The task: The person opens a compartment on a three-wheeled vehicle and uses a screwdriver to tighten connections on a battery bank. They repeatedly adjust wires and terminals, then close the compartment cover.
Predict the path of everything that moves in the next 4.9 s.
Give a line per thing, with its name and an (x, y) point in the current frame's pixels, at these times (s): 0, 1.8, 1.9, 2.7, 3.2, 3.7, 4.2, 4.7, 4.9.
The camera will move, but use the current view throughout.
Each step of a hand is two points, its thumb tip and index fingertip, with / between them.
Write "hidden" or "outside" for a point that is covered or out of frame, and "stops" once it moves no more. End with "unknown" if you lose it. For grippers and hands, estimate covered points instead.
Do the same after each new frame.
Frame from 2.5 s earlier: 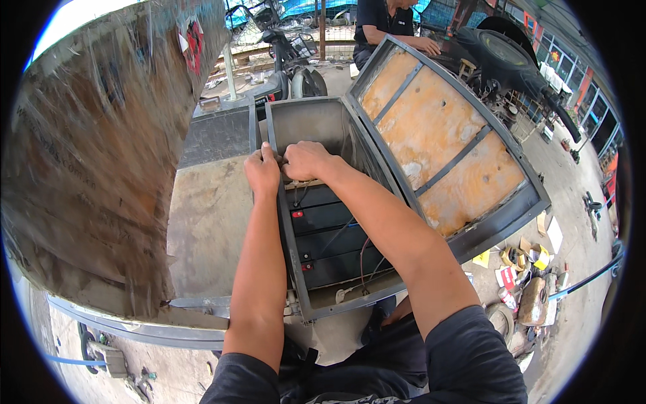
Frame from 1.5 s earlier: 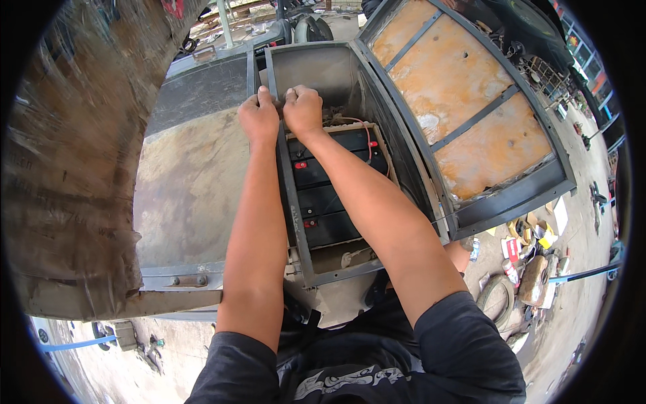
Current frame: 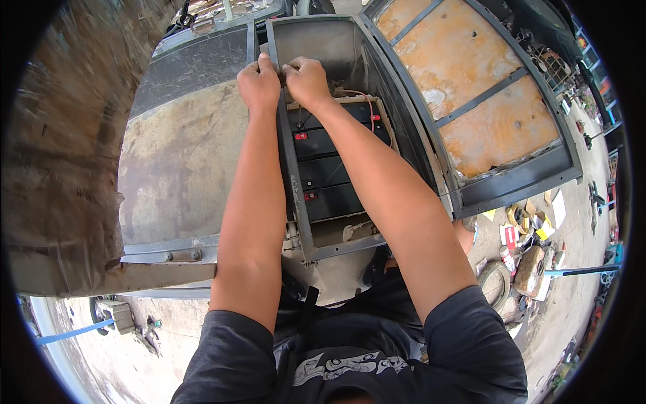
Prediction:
bunch of red and black battery wires: (370, 113) (370, 113) (370, 113) (370, 113) (391, 160) (396, 166) (389, 166) (391, 156) (389, 150)
left hand: (263, 54)/(274, 69) (285, 53)/(287, 67) (289, 54)/(290, 68) (368, 122)/(357, 128) (379, 162)/(373, 159) (384, 164)/(384, 164) (385, 157)/(383, 151) (394, 154)/(391, 152) (393, 143)/(390, 143)
right hand: (286, 66)/(287, 69) (445, 308)/(445, 309) (441, 311)/(441, 312) (412, 321)/(411, 324) (411, 323)/(409, 328) (412, 317)/(408, 318) (411, 316)/(407, 315) (406, 316)/(402, 318) (406, 316)/(403, 319)

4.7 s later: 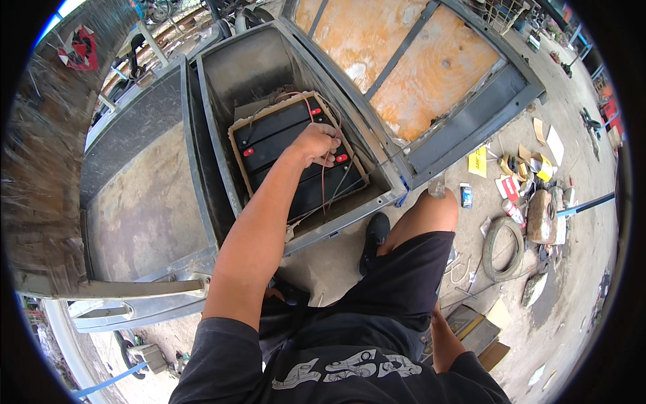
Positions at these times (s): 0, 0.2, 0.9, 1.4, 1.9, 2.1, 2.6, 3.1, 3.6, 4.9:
bunch of red and black battery wires: (333, 143) (329, 139) (347, 159) (347, 156) (295, 123) (293, 125) (309, 115) (314, 129) (333, 154) (333, 154)
left hand: (343, 140)/(342, 139) (340, 130)/(338, 130) (354, 159)/(350, 161) (357, 154)/(357, 154) (291, 91)/(296, 84) (284, 88)/(291, 84) (314, 92)/(312, 77) (316, 115)/(314, 112) (288, 106)/(288, 105) (272, 125)/(269, 129)
right hand: (420, 296)/(418, 299) (420, 296)/(418, 299) (420, 296)/(418, 300) (417, 296)/(416, 300) (416, 295)/(415, 299) (415, 296)/(415, 300) (420, 289)/(419, 293) (421, 282)/(419, 286) (421, 294)/(419, 298) (411, 301)/(411, 302)

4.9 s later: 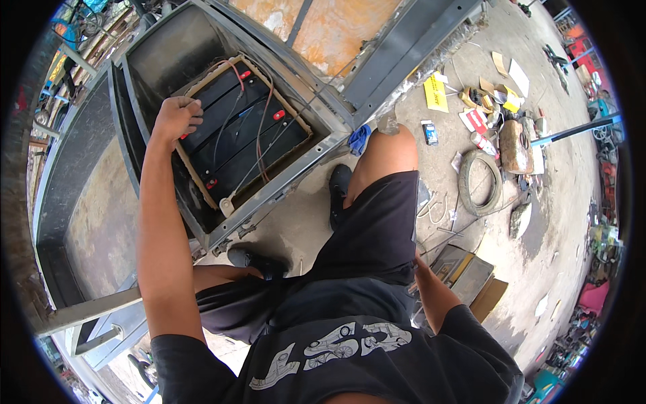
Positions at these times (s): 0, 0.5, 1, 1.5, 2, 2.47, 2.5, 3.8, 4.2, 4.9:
short white jumper cable with ring terminals: (439, 210) (439, 210) (439, 210) (439, 210) (437, 213) (438, 224) (439, 225) (474, 215) (468, 217) (397, 239)
white-handled screwdriver: hidden (393, 269) (392, 284) (441, 233) (419, 215) (451, 233) (452, 234) hidden (474, 197) (424, 210)
left hand: (203, 97)/(202, 103) (201, 97)/(200, 102) (219, 102)/(215, 105) (223, 135)/(231, 142) (242, 135)/(252, 159) (241, 133)/(253, 154) (242, 132)/(253, 153) (361, 190)/(359, 183) (401, 215)/(399, 187) (313, 151)/(308, 150)
right hand: (395, 251)/(396, 252) (391, 262)/(390, 266) (390, 266)/(390, 269) (421, 235)/(421, 232) (416, 233)/(416, 227) (431, 230)/(431, 231) (432, 231)/(433, 233) (508, 184)/(501, 182) (515, 172)/(508, 166) (361, 184)/(369, 170)

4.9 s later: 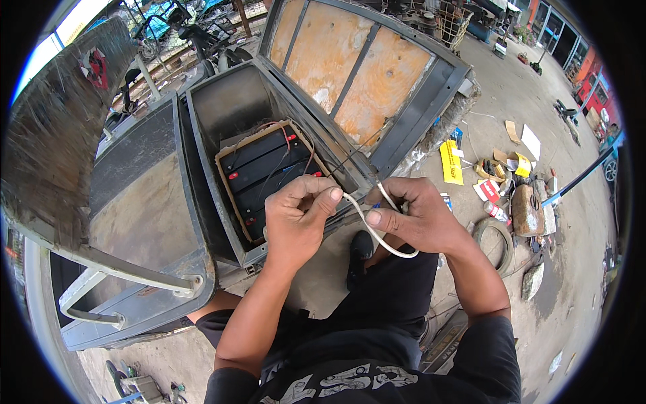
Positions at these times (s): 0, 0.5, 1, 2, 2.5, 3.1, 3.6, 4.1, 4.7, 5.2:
short white jumper cable with ring terminals: (396, 251) (388, 221) (379, 214) (361, 237) (335, 251) (334, 253) (333, 254) (280, 190) (249, 211) (239, 213)
white-handled screwdriver: (422, 242) (376, 247) (366, 249) (364, 258) hidden hidden hidden hidden (419, 308) (424, 292)
left hand: (339, 191)/(335, 191) (315, 191)/(316, 199) (290, 186)/(298, 190) (317, 199)/(317, 203) (306, 195)/(305, 203) (301, 197)/(303, 209) (301, 193)/(302, 202) (244, 181)/(250, 188) (222, 205)/(228, 210) (214, 204)/(223, 207)
right hand: (370, 213)/(378, 209) (340, 201)/(345, 216) (331, 196)/(347, 213) (313, 230)/(324, 246) (312, 217)/(323, 223) (314, 218)/(328, 223) (312, 217)/(328, 221) (436, 172)/(435, 171) (415, 284)/(414, 285) (409, 278)/(409, 279)

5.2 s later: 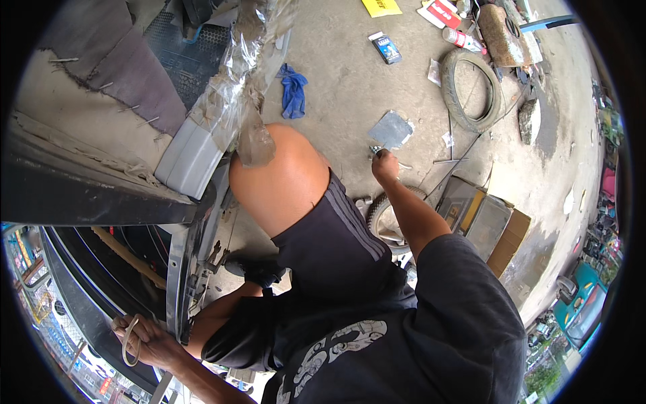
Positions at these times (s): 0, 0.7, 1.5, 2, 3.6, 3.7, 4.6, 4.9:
short white jumper cable with ring terminals: (130, 338) (130, 340) (141, 329) (144, 300) (68, 226) (68, 226) (74, 237) (75, 235)
white-handled screwdriver: (403, 167) (403, 166) (401, 165) (384, 176) (76, 254) (77, 253) (97, 230) (99, 222)
left hand: (116, 327)/(121, 319) (119, 328)/(118, 317) (120, 329)/(126, 318) (118, 314)/(131, 310) (61, 246)/(68, 244) (61, 245)/(68, 243) (59, 240)/(70, 238) (59, 241)/(69, 237)
right hand: (377, 157)/(378, 155) (375, 147)/(379, 147) (372, 158)/(375, 156) (378, 148)/(377, 153) (30, 247)/(32, 246) (32, 248)/(34, 247) (62, 238)/(64, 236) (62, 232)/(63, 227)

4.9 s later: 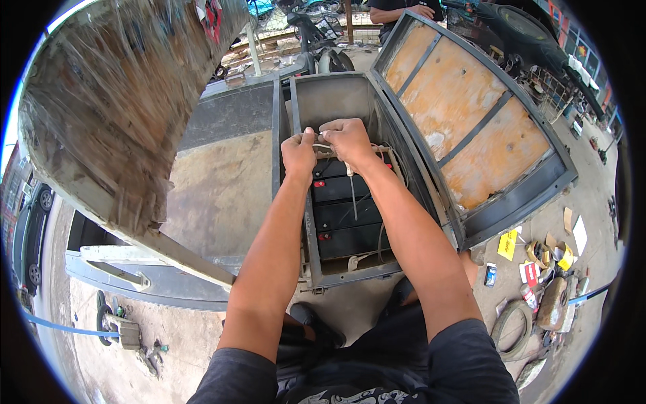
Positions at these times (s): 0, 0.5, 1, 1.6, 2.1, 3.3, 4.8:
short white jumper cable with ring terminals: (323, 148) (333, 143) (334, 144) (345, 160) (342, 165) (336, 182) (327, 191)
white-handled screwdriver: (350, 177) (357, 161) (354, 160) (374, 175) (372, 182) stops
left hand: (310, 127)/(318, 141) (311, 128)/(317, 140) (315, 130)/(320, 144) (321, 133)/(325, 148) (317, 130)/(323, 145) (307, 124)/(313, 136) (333, 146)/(334, 155)
right hand: (326, 134)/(323, 132) (340, 107)/(340, 112) (341, 104)/(343, 107) (332, 140)/(331, 140) (325, 139)/(326, 137) (339, 127)/(343, 130) (336, 142)/(340, 144)

